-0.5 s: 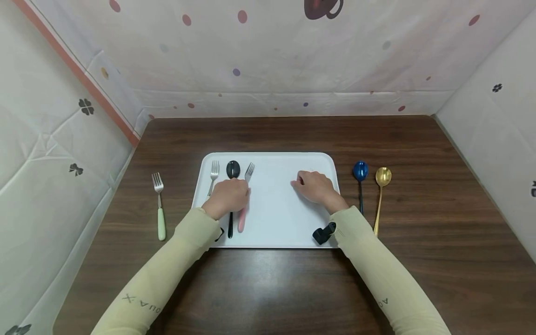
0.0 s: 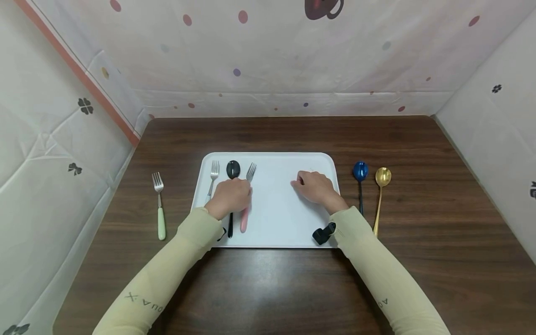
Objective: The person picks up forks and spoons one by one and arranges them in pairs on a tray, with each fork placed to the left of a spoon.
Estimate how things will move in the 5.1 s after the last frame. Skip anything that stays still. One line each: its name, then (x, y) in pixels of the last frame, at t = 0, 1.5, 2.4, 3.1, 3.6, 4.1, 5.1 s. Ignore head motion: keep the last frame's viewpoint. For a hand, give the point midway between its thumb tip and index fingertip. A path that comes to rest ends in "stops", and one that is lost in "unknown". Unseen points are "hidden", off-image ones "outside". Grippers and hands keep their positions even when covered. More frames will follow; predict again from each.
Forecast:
left hand: (248, 196) (250, 195) (237, 188) (219, 185) (209, 185) (201, 186) (197, 187)

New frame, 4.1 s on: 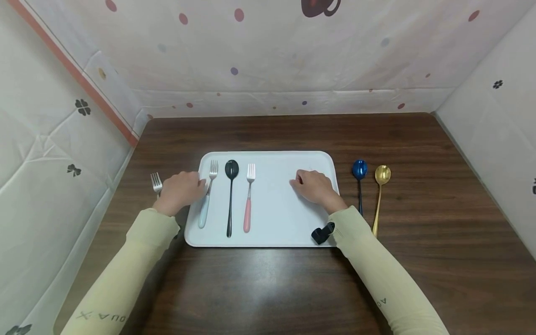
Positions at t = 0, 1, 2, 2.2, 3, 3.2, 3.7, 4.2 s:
right hand: (298, 184) (297, 184) (306, 182) (311, 181) (335, 179) (341, 181) (362, 187) (363, 191)

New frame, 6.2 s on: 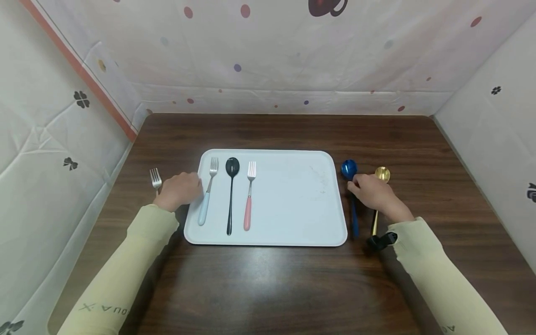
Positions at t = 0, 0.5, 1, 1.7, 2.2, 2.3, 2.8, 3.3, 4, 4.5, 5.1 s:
metallic blue spoon: (353, 197) (345, 195) (333, 194) (319, 195) (312, 197) (310, 197) (305, 198) (301, 197) (296, 197) (291, 197) (285, 197)
right hand: (356, 190) (348, 188) (335, 188) (320, 188) (311, 190) (310, 190) (305, 190) (302, 189) (296, 189) (292, 188) (286, 189)

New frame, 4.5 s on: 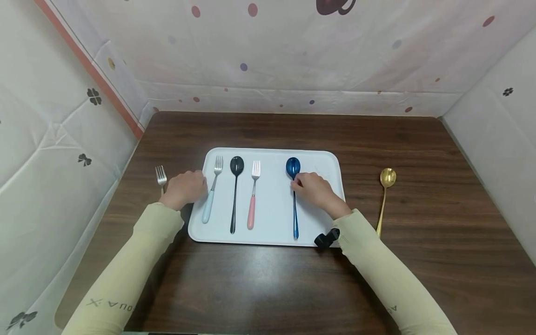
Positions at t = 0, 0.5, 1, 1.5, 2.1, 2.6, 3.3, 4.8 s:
metallic blue spoon: (295, 196) (289, 196) (284, 195) (280, 195) stops
right hand: (296, 188) (290, 188) (286, 187) (281, 186) (279, 185) (278, 186) (280, 184) (303, 180)

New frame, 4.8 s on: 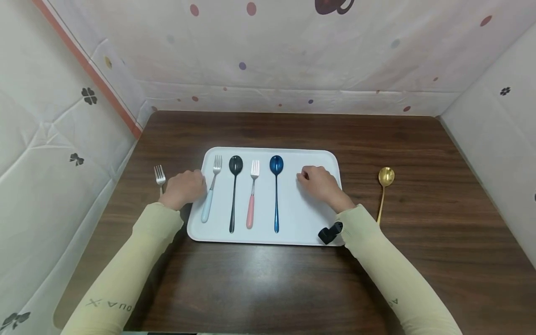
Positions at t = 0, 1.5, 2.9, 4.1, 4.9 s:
right hand: (302, 180) (339, 173) stops

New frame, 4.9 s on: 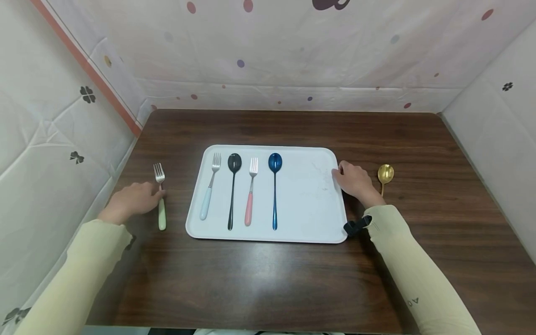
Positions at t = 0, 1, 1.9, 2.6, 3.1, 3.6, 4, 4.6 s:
green-handled fork: (161, 196) (161, 197) (169, 191) (179, 187) (185, 187) (191, 187) (196, 187) (206, 185)
left hand: (159, 198) (159, 205) (167, 198) (178, 194) (184, 194) (188, 194) (194, 194) (202, 192)

